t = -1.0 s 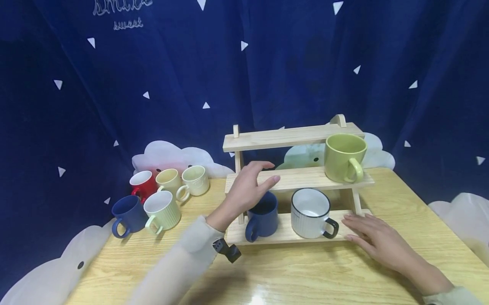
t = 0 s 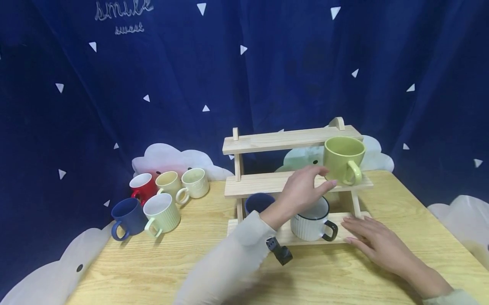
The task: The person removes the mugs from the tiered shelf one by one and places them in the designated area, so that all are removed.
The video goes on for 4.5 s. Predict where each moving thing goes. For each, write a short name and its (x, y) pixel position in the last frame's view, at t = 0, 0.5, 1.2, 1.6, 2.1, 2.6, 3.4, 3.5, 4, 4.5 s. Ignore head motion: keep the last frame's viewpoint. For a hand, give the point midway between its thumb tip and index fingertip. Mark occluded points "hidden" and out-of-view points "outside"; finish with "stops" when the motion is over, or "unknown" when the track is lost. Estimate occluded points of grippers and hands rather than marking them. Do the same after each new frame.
large olive green mug: (344, 159) (344, 159) (344, 158) (344, 158) (341, 161) (338, 163) (318, 157) (314, 155) (299, 159) (285, 158)
left hand: (334, 175) (353, 175) (360, 181) (346, 180) (330, 173) (320, 169) (300, 163) (296, 163) (282, 166) (268, 167)

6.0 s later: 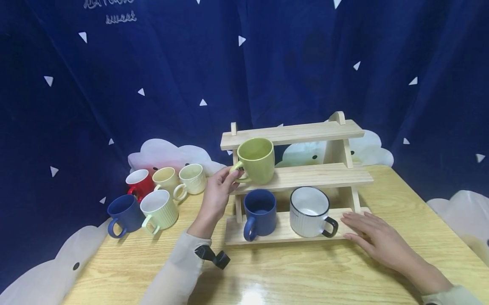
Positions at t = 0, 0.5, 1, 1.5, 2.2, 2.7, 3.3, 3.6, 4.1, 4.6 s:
large olive green mug: (257, 160) (250, 160) (239, 159) (220, 165) (200, 179) (195, 194) (187, 204) stops
left hand: (241, 170) (236, 171) (223, 170) (204, 178) (186, 194) (183, 209) (178, 217) stops

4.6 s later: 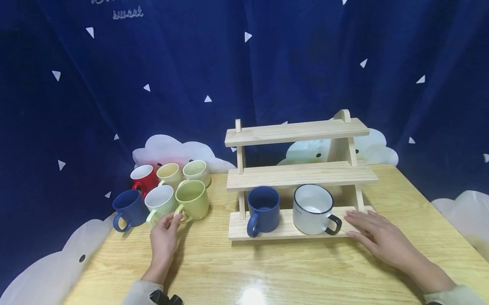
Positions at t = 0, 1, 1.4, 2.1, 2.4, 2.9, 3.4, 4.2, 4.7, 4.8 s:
dark blue mug: (264, 209) (264, 209) (264, 209) (264, 209) (259, 210) (242, 216) (208, 225) (160, 237) (135, 243) (132, 243)
left hand: (182, 214) (209, 219) (239, 220) (261, 227) (253, 226) (233, 232) (199, 244) (152, 257) (132, 260) (128, 260)

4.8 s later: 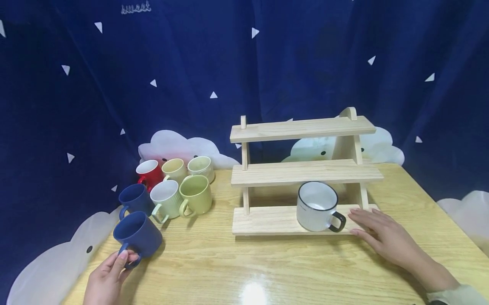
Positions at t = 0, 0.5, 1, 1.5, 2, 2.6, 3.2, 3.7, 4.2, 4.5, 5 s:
left hand: (134, 251) (129, 251) (126, 251) (123, 237) (145, 231) (197, 220) (241, 220) (274, 226) (309, 235) (326, 235) (338, 227)

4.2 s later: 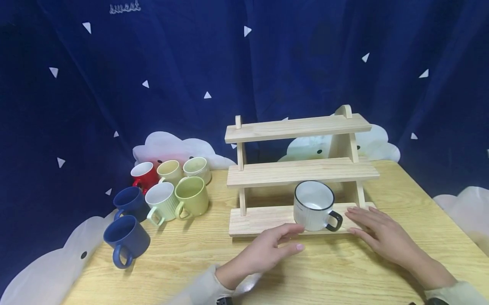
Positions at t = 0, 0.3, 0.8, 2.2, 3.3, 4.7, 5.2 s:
white mug with black rim and handle: (313, 205) (313, 205) (313, 205) (316, 211) (300, 218) (263, 216) (246, 216)
left hand: (305, 235) (323, 235) (334, 226) (315, 232) (281, 224) (245, 222) (229, 224)

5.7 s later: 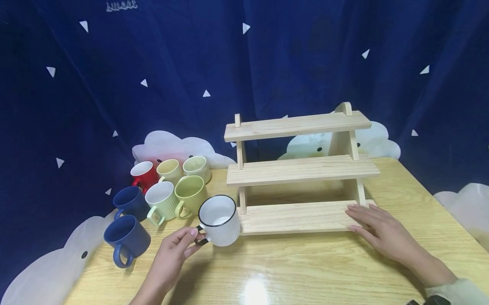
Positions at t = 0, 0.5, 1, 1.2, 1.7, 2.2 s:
white mug with black rim and handle: (219, 220) (189, 232) (170, 239) (166, 239) (157, 239) (153, 238)
left hand: (203, 233) (174, 249) (158, 257) (155, 257) (146, 257) (141, 256)

